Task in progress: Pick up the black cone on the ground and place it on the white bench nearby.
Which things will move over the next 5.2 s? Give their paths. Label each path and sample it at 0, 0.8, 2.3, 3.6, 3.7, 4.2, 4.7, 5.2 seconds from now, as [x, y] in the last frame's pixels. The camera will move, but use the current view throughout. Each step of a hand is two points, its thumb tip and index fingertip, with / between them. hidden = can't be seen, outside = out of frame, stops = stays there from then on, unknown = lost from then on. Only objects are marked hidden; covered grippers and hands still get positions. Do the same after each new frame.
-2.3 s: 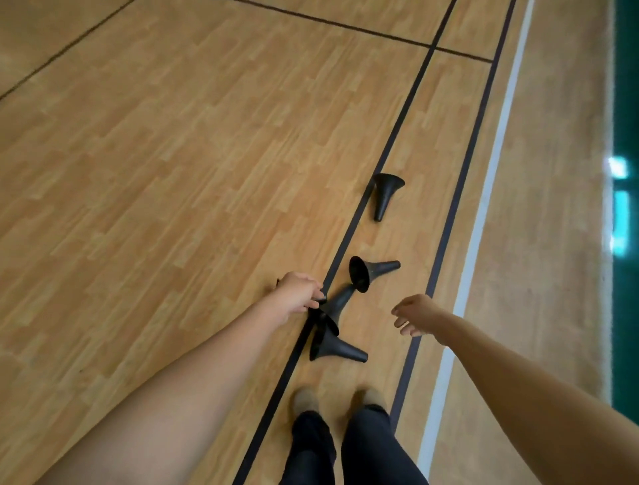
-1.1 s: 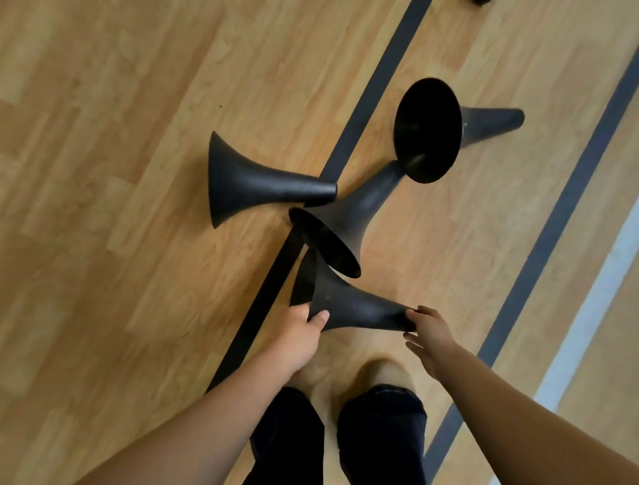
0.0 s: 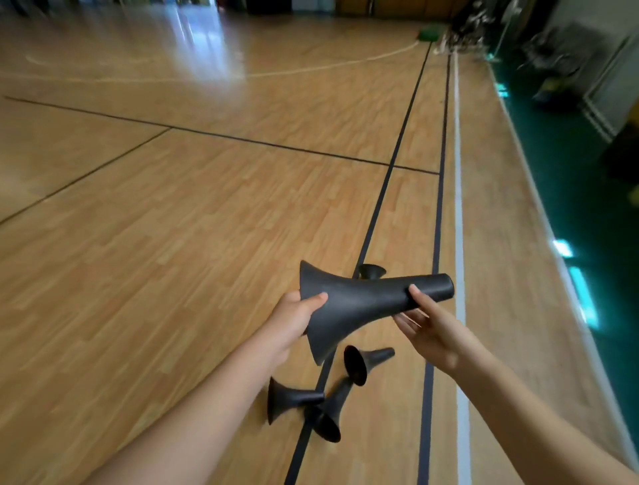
black plastic cone: [361, 302] outside outside outside outside outside outside outside
left hand: [326, 292]/[328, 293] outside outside outside outside outside outside outside

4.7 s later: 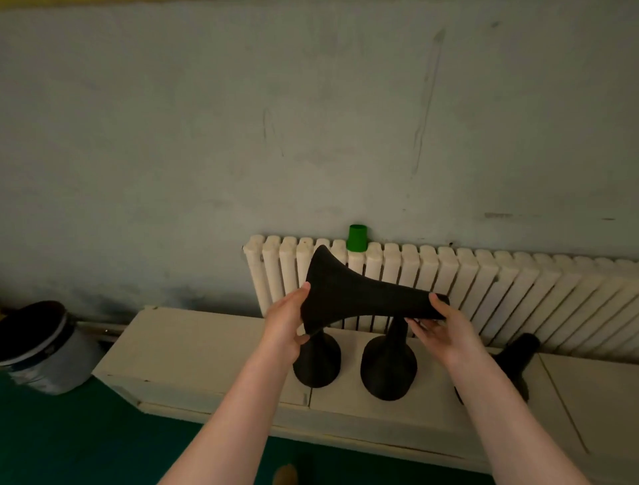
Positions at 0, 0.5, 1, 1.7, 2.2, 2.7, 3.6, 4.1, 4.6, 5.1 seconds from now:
black plastic cone: [359, 296] [313, 274] [316, 302] [317, 310] [324, 307] [314, 313] [310, 323] stops
left hand: [311, 286]/[303, 292] [281, 270]/[281, 270] [291, 307]/[295, 310] [295, 323]/[297, 324] [298, 324]/[304, 317] [294, 335]/[295, 334] [303, 324]/[309, 333] [304, 327]/[311, 333] [309, 317]/[312, 327] [315, 314]/[312, 323]
right hand: [424, 297]/[430, 299] [364, 269]/[372, 275] [354, 286]/[369, 297] [342, 289]/[356, 298] [350, 282]/[359, 289] [319, 292]/[331, 290] [307, 315]/[319, 309] [307, 326]/[318, 315] [307, 328]/[318, 316] [318, 320]/[319, 317]

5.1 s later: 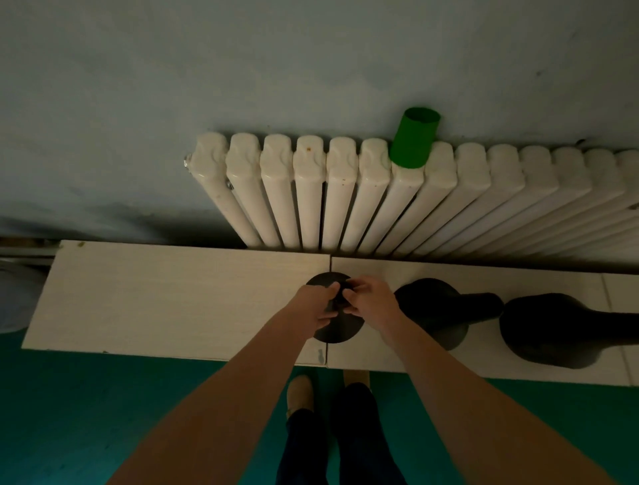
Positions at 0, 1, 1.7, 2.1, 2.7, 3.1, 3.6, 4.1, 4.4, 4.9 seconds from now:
left hand: [339, 287]/[332, 293] outside unknown
right hand: [344, 293]/[343, 285] outside unknown

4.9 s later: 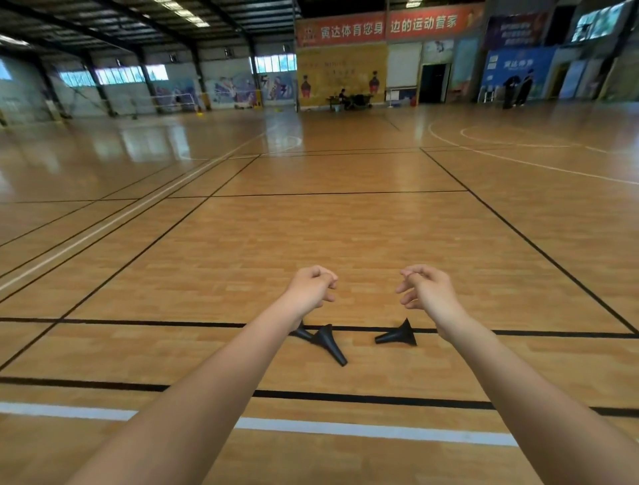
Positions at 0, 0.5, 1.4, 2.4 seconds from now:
left hand: [325, 273]/[339, 279] [323, 242]/[334, 246] [397, 215]/[403, 220] [376, 205]/[379, 209]
right hand: [410, 273]/[400, 274] [386, 247]/[379, 248] [435, 233]/[430, 234] [408, 214]/[407, 218]

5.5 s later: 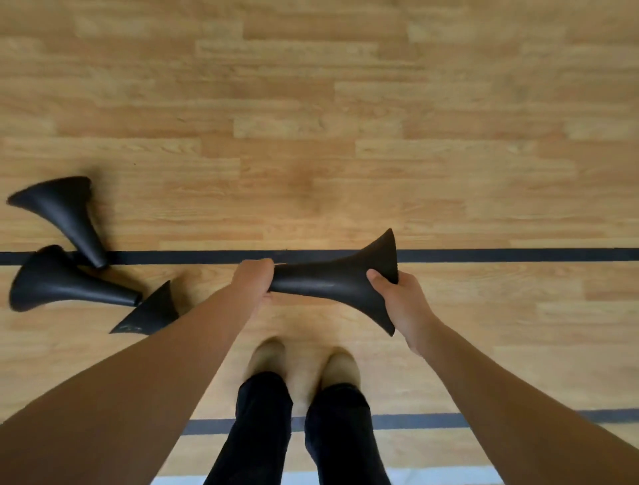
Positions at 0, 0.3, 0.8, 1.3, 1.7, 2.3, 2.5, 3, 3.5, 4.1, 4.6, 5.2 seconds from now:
black plastic cone: [344, 280] [396, 221] hidden hidden hidden hidden hidden hidden hidden hidden hidden hidden
left hand: [269, 261]/[268, 265] [213, 211]/[225, 186] unknown
right hand: [371, 267]/[365, 275] [507, 183]/[492, 207] unknown

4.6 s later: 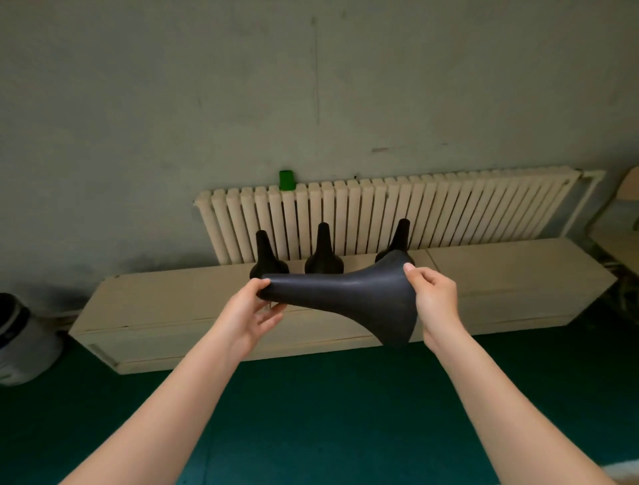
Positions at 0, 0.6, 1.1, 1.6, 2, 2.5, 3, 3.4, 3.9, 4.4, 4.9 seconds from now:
black plastic cone: [357, 296] [327, 220] [261, 188] [257, 186] [267, 185] [258, 206] [259, 223] [261, 229] [262, 230] [263, 233] [257, 222]
left hand: [270, 284]/[261, 284] [256, 229]/[251, 233] [219, 195]/[217, 198] [224, 179]/[219, 176] [254, 178]/[246, 170] [259, 214]/[256, 204] [261, 232]/[258, 226] [265, 236]/[262, 230] [267, 236]/[263, 230] [267, 239]/[263, 234] [248, 196]/[247, 196]
right hand: [407, 265]/[398, 274] [361, 203]/[357, 207] [304, 190]/[299, 191] [293, 206]/[291, 204] [297, 210]/[301, 210] [254, 224]/[254, 217] [257, 243]/[260, 236] [262, 249]/[263, 243] [262, 247]/[265, 244] [271, 249]/[270, 246] [270, 196]/[267, 193]

